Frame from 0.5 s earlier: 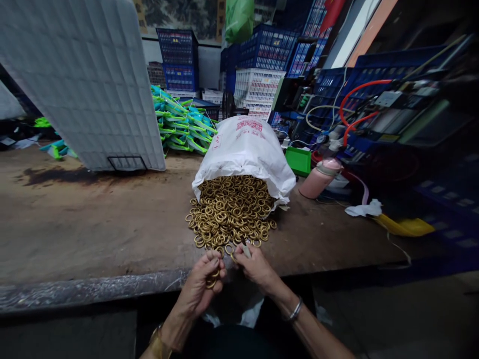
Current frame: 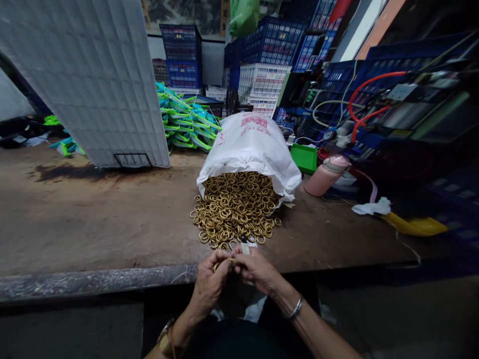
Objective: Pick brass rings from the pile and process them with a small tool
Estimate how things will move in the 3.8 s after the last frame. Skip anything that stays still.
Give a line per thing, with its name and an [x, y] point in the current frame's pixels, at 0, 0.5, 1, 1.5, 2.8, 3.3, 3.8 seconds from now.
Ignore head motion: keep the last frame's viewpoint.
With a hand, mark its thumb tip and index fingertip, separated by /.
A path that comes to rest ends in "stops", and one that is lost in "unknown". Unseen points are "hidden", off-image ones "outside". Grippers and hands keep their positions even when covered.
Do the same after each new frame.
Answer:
small white-handled trimming tool: [245, 249] [243, 253] [243, 259] [239, 258] [245, 239] [246, 250] [243, 260]
brass ring: hidden hidden hidden hidden [228, 246] [231, 254] [232, 260]
left hand: [233, 260]/[233, 260] [230, 257]/[230, 269] [230, 256]/[229, 267] [234, 264]/[231, 275] [223, 244]/[224, 245] [232, 257]/[234, 263] [228, 260]/[228, 269]
right hand: [232, 256]/[234, 258] [232, 251]/[236, 261] [237, 257]/[238, 265] [246, 264]/[236, 260] [230, 240]/[232, 246] [232, 247]/[237, 257] [238, 259]/[236, 265]

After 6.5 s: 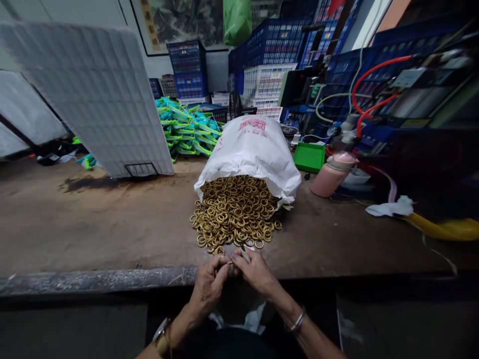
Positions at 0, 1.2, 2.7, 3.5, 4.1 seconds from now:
small white-handled trimming tool: [245, 256] [234, 268] [238, 250] [235, 252] [229, 264]
left hand: [230, 266]/[235, 269] [226, 264]/[224, 273] [217, 252]/[220, 255] [220, 256]/[222, 262] [218, 257]/[216, 266]
right hand: [232, 257]/[235, 263] [243, 278]/[231, 272] [226, 250]/[227, 255] [224, 248]/[227, 258] [232, 267]/[227, 270]

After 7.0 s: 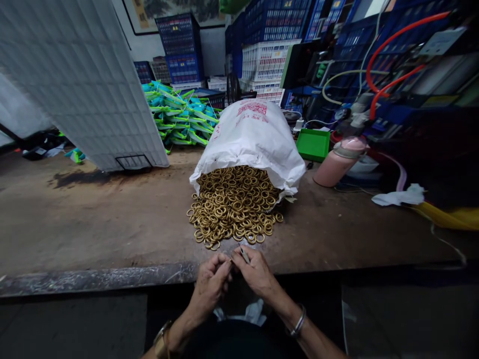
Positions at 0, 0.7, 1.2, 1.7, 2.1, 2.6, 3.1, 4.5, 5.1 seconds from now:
small white-handled trimming tool: [245, 256] [234, 268] [256, 241] [255, 237] [241, 250] [241, 252] [240, 253] [247, 241] [243, 252]
brass ring: [231, 260] [228, 260] [227, 266] [220, 273] hidden hidden hidden hidden hidden
brass ring: hidden hidden hidden hidden [231, 249] [226, 257] [224, 257] [218, 260] hidden
left hand: [232, 261]/[233, 271] [228, 263]/[225, 270] [226, 269]/[228, 276] [222, 255]/[224, 264] [225, 247]/[228, 248] [224, 257]/[228, 264] [224, 257]/[224, 270] [221, 257]/[226, 262] [224, 254]/[225, 252]
right hand: [233, 253]/[237, 265] [240, 273]/[230, 273] [261, 247]/[255, 240] [258, 237]/[255, 236] [242, 250]/[235, 248] [230, 249]/[232, 263] [229, 251]/[230, 259] [255, 245]/[249, 240] [230, 255]/[235, 261]

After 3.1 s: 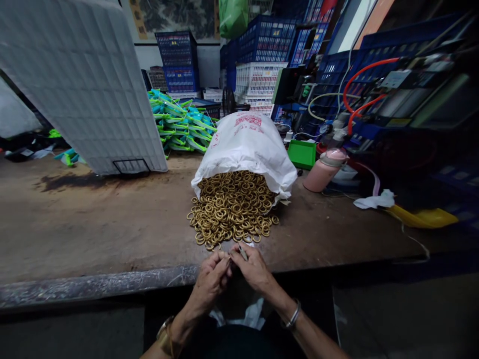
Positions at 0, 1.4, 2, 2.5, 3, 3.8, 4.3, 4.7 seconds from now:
small white-handled trimming tool: [242, 252] [246, 243] [245, 251] [243, 249] [243, 252] [258, 242] [259, 234] [243, 251]
left hand: [228, 256]/[228, 269] [226, 256]/[230, 261] [228, 253]/[228, 252] unknown
right hand: [232, 250]/[233, 259] [255, 246]/[248, 241] [234, 254]/[238, 260] [231, 249]/[234, 258] [234, 250]/[234, 257] [263, 246]/[258, 241] [264, 238]/[261, 235] [243, 252]/[239, 252]

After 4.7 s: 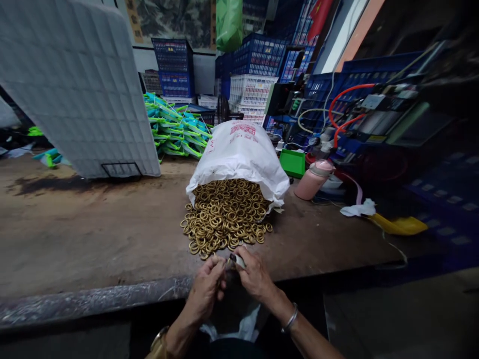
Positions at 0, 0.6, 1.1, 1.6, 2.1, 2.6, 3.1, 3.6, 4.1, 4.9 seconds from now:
small white-handled trimming tool: [238, 260] [235, 260] [237, 259] [226, 270] [267, 236] [263, 234] [258, 243] [236, 255] [235, 256] [226, 267]
brass ring: hidden hidden hidden hidden hidden hidden [250, 246] [222, 259] stops
left hand: [224, 262]/[225, 266] [224, 266]/[226, 275] [219, 262]/[219, 274] [221, 267]/[219, 275] [221, 267]/[226, 277] [216, 266]/[218, 272] [222, 263]/[221, 267] [222, 258]/[222, 266] [222, 260]/[219, 270] [223, 262]/[219, 269]
right hand: [238, 262]/[234, 261] [225, 258]/[228, 267] [229, 258]/[228, 267] [233, 277]/[223, 274] [266, 237]/[262, 235] [260, 236]/[261, 233] [252, 240]/[252, 244] [224, 254]/[228, 262] [226, 254]/[228, 262] [233, 272]/[224, 270]

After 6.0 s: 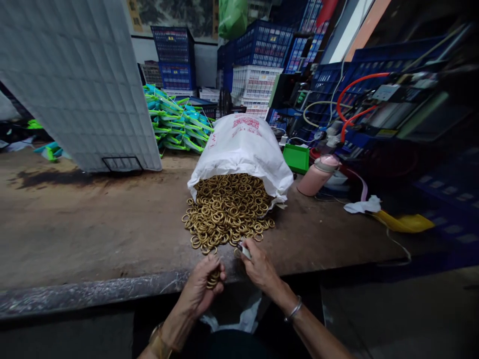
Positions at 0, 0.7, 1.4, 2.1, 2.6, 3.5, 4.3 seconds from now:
small white-handled trimming tool: [245, 250] [233, 254] [227, 264] [237, 237] [216, 216] [230, 245] [243, 243]
brass ring: [238, 253] [221, 258] [218, 258] [220, 261] hidden hidden hidden
brass ring: hidden hidden hidden hidden hidden [217, 250] [230, 251]
left hand: [220, 258]/[218, 264] [221, 259]/[223, 266] [220, 258]/[218, 265] [218, 261]/[220, 270] [206, 258]/[212, 261] [215, 254]/[217, 255] [227, 253]/[226, 262]
right hand: [245, 253]/[241, 251] [224, 252]/[228, 261] [229, 267]/[225, 269] [241, 241]/[234, 239] [219, 218]/[218, 218] [218, 245]/[219, 249] [233, 242]/[232, 253]

